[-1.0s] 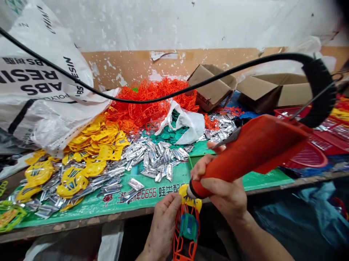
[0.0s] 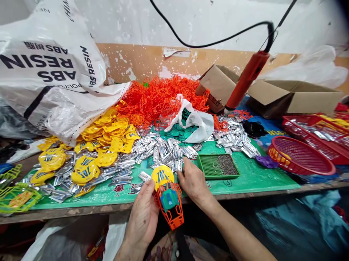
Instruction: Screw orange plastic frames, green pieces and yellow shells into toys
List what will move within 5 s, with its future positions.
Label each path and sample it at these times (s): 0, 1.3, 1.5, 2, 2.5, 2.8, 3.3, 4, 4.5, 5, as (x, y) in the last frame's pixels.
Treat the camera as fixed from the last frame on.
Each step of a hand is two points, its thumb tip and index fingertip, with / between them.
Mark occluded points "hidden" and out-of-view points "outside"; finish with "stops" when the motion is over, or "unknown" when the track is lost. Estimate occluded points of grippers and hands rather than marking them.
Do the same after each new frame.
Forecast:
orange toy car frame with yellow shell and green piece: (168, 196) (177, 183) (179, 181) (178, 186) (180, 187) (180, 187) (179, 187) (181, 189) (180, 190) (186, 187)
silver side trim piece: hidden (188, 175) (192, 178) (191, 178) (190, 182) (191, 180) (190, 180) (194, 187) (193, 187) (197, 188)
left hand: (157, 179)/(158, 178) (169, 181)/(167, 173) (170, 181)/(168, 170) (169, 186)/(169, 169) (171, 188)/(171, 175) (171, 187)/(171, 171) (170, 187)/(171, 171) (173, 185)/(170, 177) (176, 180)/(173, 180) (166, 193)/(166, 179)
right hand: (181, 171)/(180, 163) (190, 178)/(188, 174) (197, 181)/(189, 178) (198, 189)/(190, 185) (195, 190)/(193, 185) (196, 188)/(192, 183) (196, 188)/(190, 184) (194, 192)/(189, 182) (193, 192)/(187, 181) (196, 193)/(192, 182)

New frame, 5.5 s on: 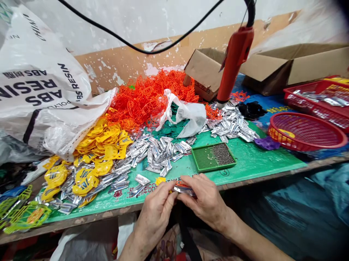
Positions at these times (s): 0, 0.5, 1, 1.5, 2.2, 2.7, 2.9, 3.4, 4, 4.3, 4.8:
orange toy car frame with yellow shell and green piece: (176, 188) (177, 184) (180, 184) (182, 189) (180, 192) (180, 192) (180, 192) (182, 192) (183, 195) (182, 199) (184, 201)
silver side trim piece: (183, 190) (183, 193) (183, 199) (186, 210) (185, 212) (186, 214) (187, 213) (188, 213) hidden hidden hidden
left hand: (178, 197)/(181, 183) (175, 200)/(176, 187) (174, 202)/(181, 192) (174, 209)/(179, 203) (174, 212)/(180, 206) (174, 212)/(180, 207) (173, 211)/(178, 206) (175, 211)/(181, 206) (178, 218)/(178, 201) (178, 222)/(179, 208) (177, 236)/(185, 226)
right hand: (180, 192)/(179, 181) (191, 199)/(190, 199) (193, 203)/(192, 202) (194, 212)/(195, 210) (193, 213)/(193, 207) (192, 214)/(192, 207) (189, 217)/(192, 209) (192, 214)/(192, 210) (199, 215)/(195, 214) (198, 219)/(193, 218) (195, 217)/(190, 218)

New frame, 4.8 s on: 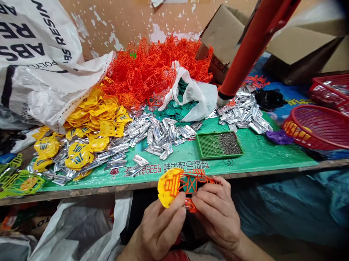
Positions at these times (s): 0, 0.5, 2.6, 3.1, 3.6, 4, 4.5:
orange toy car frame with yellow shell and green piece: (185, 186) (186, 185) (181, 178) (183, 179) (184, 179) (187, 183) (189, 190)
silver side trim piece: hidden hidden (180, 196) (182, 199) (186, 190) (190, 183) (190, 186)
left hand: (175, 218)/(185, 211) (174, 217)/(184, 207) (172, 193)/(163, 173) (173, 193)/(177, 191) (175, 193)/(187, 196) (172, 178)/(183, 169) (182, 185)/(182, 191)
right hand: (197, 205)/(191, 205) (196, 201)/(192, 201) (188, 196)/(185, 192) (190, 197)/(187, 196) (190, 197)/(187, 197) (193, 185)/(194, 189) (192, 190)/(195, 192)

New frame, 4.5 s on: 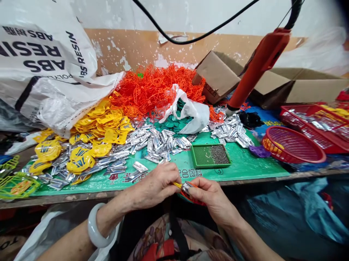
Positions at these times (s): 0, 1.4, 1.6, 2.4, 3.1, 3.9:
orange toy car frame with yellow shell and green piece: (185, 191) (182, 199) (184, 205) (183, 198) (179, 198) (185, 217)
silver side trim piece: (187, 188) (185, 190) (187, 196) (181, 209) hidden hidden
left hand: (180, 187)/(180, 192) (177, 196)/(172, 196) (179, 204)/(178, 200) (179, 209)/(178, 217) (172, 219)/(183, 217) (197, 234)/(188, 242)
right hand: (188, 190)/(190, 194) (181, 190)/(181, 193) (183, 197)/(185, 199) (185, 212)/(185, 207) (194, 215)/(194, 217) (189, 246)/(196, 226)

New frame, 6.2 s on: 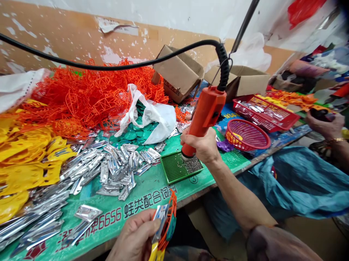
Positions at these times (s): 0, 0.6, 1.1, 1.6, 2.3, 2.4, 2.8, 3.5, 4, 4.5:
red electric screwdriver: (204, 120) (204, 120) (246, 117) hidden hidden hidden (230, 203) (225, 112) (206, 118) (206, 119)
orange toy car frame with yellow shell and green piece: hidden (170, 234) (171, 258) outside outside outside outside (146, 231) (150, 220) (153, 217)
silver side trim piece: hidden (166, 228) (174, 240) (171, 259) (170, 258) (171, 257) (172, 259) (133, 219) (140, 208) (145, 207)
right hand: (180, 137)/(185, 132) (180, 138)/(186, 136) (195, 150)/(192, 135) outside/(183, 244) (170, 259)/(179, 257) (170, 258)/(178, 252) outside/(166, 190) (193, 129)/(200, 106) (183, 133)/(187, 133) (183, 134)/(187, 132)

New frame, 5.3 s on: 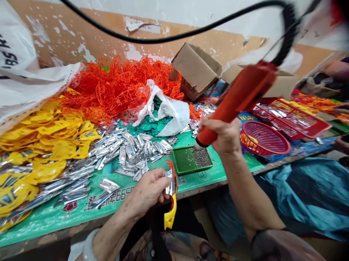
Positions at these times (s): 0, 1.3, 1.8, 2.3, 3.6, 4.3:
red electric screwdriver: (236, 100) (233, 120) (237, 118) (261, 140) (227, 66) (227, 66)
orange toy car frame with yellow shell and green piece: (172, 193) (171, 198) (172, 203) hidden (165, 202) (152, 197)
silver side trim piece: (169, 183) (172, 183) (172, 190) hidden (168, 185) (157, 185)
right hand: (204, 122)/(210, 106) (177, 172)/(176, 144) (166, 182)/(161, 144) (179, 189)/(178, 167) (186, 189)/(179, 168) (172, 200)/(174, 189)

